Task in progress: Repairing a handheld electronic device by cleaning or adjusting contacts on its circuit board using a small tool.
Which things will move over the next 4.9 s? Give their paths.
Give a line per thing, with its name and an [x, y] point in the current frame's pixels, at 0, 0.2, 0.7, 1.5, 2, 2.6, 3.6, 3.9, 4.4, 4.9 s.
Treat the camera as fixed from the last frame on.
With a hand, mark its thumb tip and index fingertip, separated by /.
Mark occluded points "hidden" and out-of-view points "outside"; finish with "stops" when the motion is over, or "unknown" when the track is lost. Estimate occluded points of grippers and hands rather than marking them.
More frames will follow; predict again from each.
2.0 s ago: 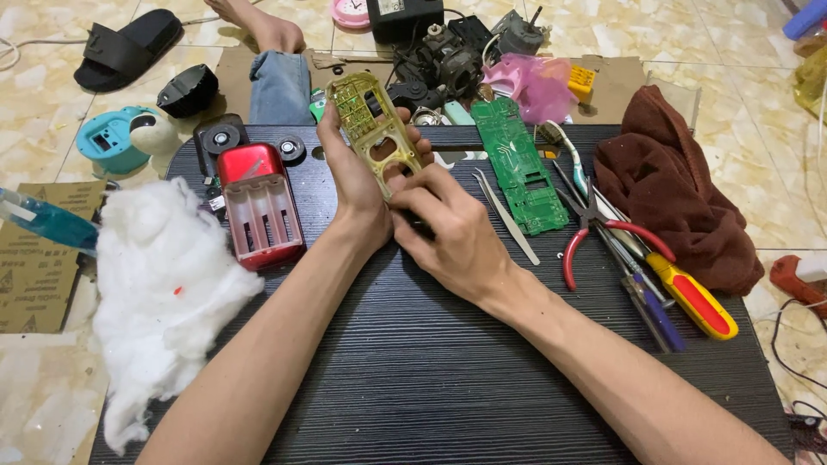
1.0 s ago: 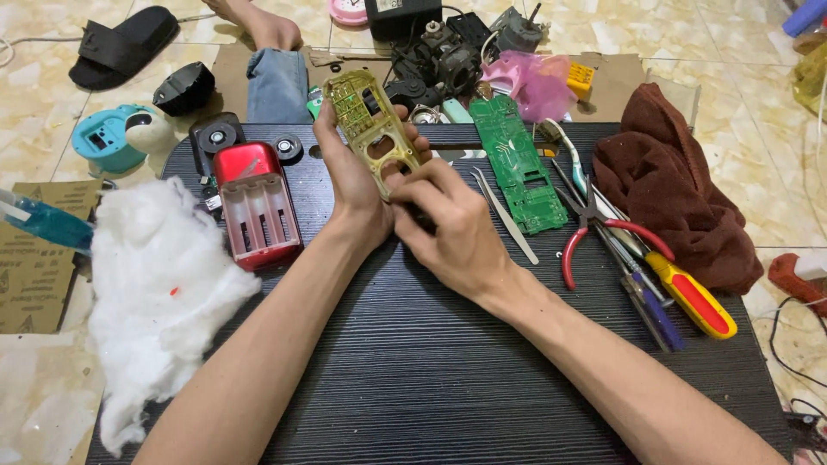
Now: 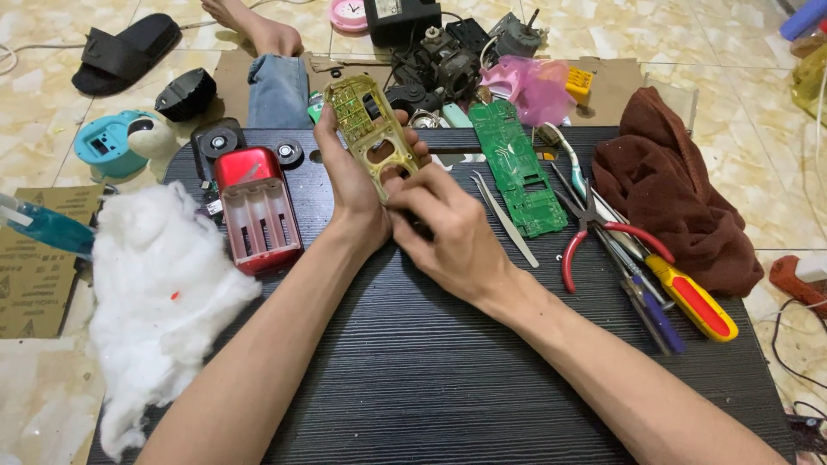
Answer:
left hand: [318, 107]/[400, 112] [319, 106]/[401, 113] [314, 103]/[398, 111] [314, 108]/[399, 113] [315, 105]/[399, 111] [315, 102]/[398, 110] [328, 106]/[404, 110] [331, 104]/[412, 110] [334, 103]/[414, 111] [341, 101]/[424, 116]

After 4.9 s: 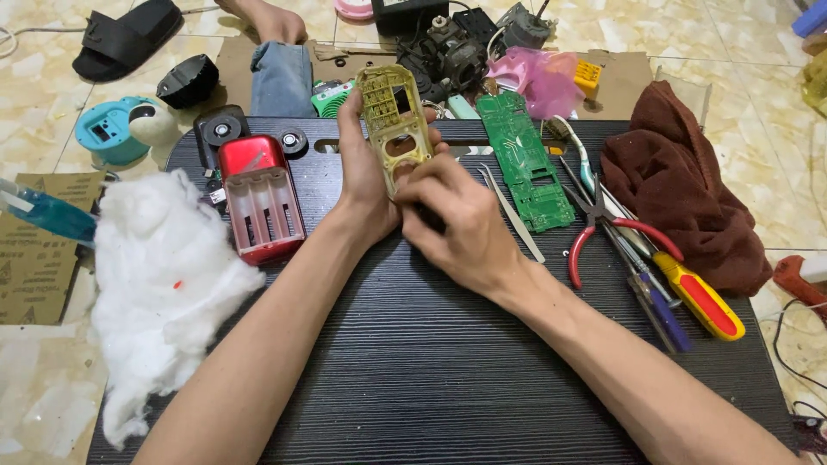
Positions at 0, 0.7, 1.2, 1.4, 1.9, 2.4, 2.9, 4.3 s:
gold plastic device casing: [394, 132] [390, 131] [375, 126] [372, 128] [371, 129] [372, 130] [375, 128] [377, 115]
small dark sandpaper strip: hidden hidden [448, 198] [447, 201] [448, 200] [432, 219] [473, 178] [442, 232]
left hand: [351, 92]/[434, 109] [344, 93]/[425, 103] [319, 98]/[401, 97] [318, 102]/[396, 97] [321, 106]/[397, 96] [318, 106]/[400, 97] [321, 103]/[400, 96] [323, 84]/[406, 82]
right hand: [402, 213]/[399, 194] [429, 191]/[425, 175] [421, 197]/[416, 183] [424, 198]/[418, 183] [421, 191]/[420, 180] [408, 208]/[410, 198] [447, 173]/[447, 163] [475, 204]/[472, 192]

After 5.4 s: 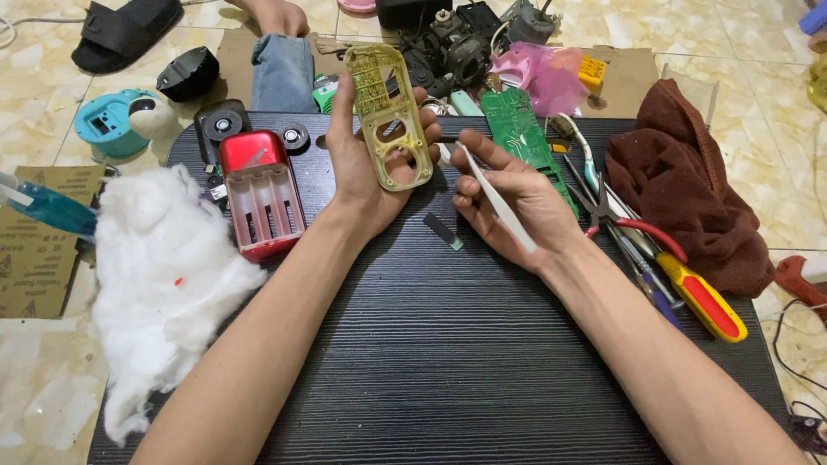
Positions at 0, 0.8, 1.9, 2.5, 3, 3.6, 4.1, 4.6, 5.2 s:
gold plastic device casing: [388, 118] [402, 126] [422, 140] stops
metal tweezers: [499, 203] [524, 151] [516, 179] [516, 182] [518, 182] [516, 191] [516, 181] stops
left hand: [338, 79]/[422, 87] [359, 86]/[421, 92] [434, 124]/[408, 70] [437, 130]/[416, 67] [438, 132]/[418, 67] [440, 131]/[416, 65] [438, 129]/[413, 67] [440, 129]/[420, 68] [440, 129]/[420, 69]
right hand: [478, 175]/[461, 136] [491, 157]/[473, 137] [455, 190]/[471, 184] [455, 189]/[474, 189] [459, 188]/[478, 186] [451, 201]/[475, 203] [458, 192]/[475, 189] [462, 186]/[479, 185] [457, 183]/[478, 181]

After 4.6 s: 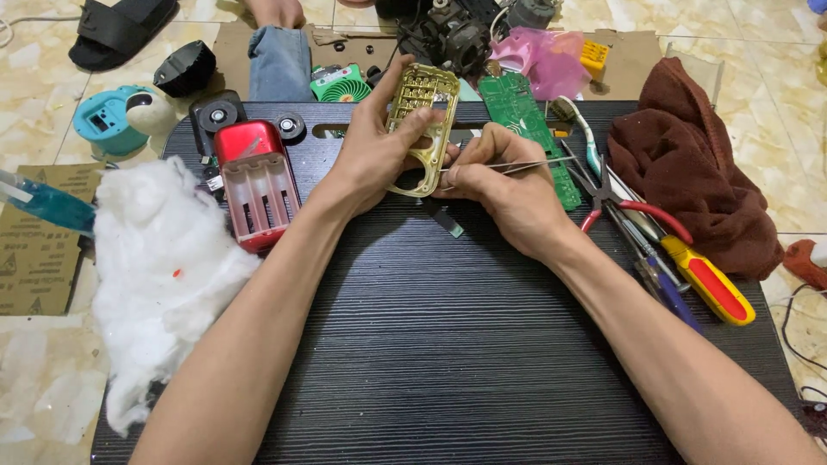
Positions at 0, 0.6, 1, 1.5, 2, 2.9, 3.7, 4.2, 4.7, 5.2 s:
metal tweezers: [512, 164] [511, 162] [511, 161] [504, 181] [504, 178] [506, 171] [503, 173] [507, 167] [505, 179] [503, 177]
right hand: [455, 174]/[472, 171] [450, 171]/[471, 167] [452, 169]/[471, 167] [437, 190]/[464, 191] [441, 190]/[465, 192] [442, 185]/[464, 181] [442, 193]/[461, 190] [444, 183]/[469, 185] [440, 192]/[466, 191] [440, 190]/[462, 191]

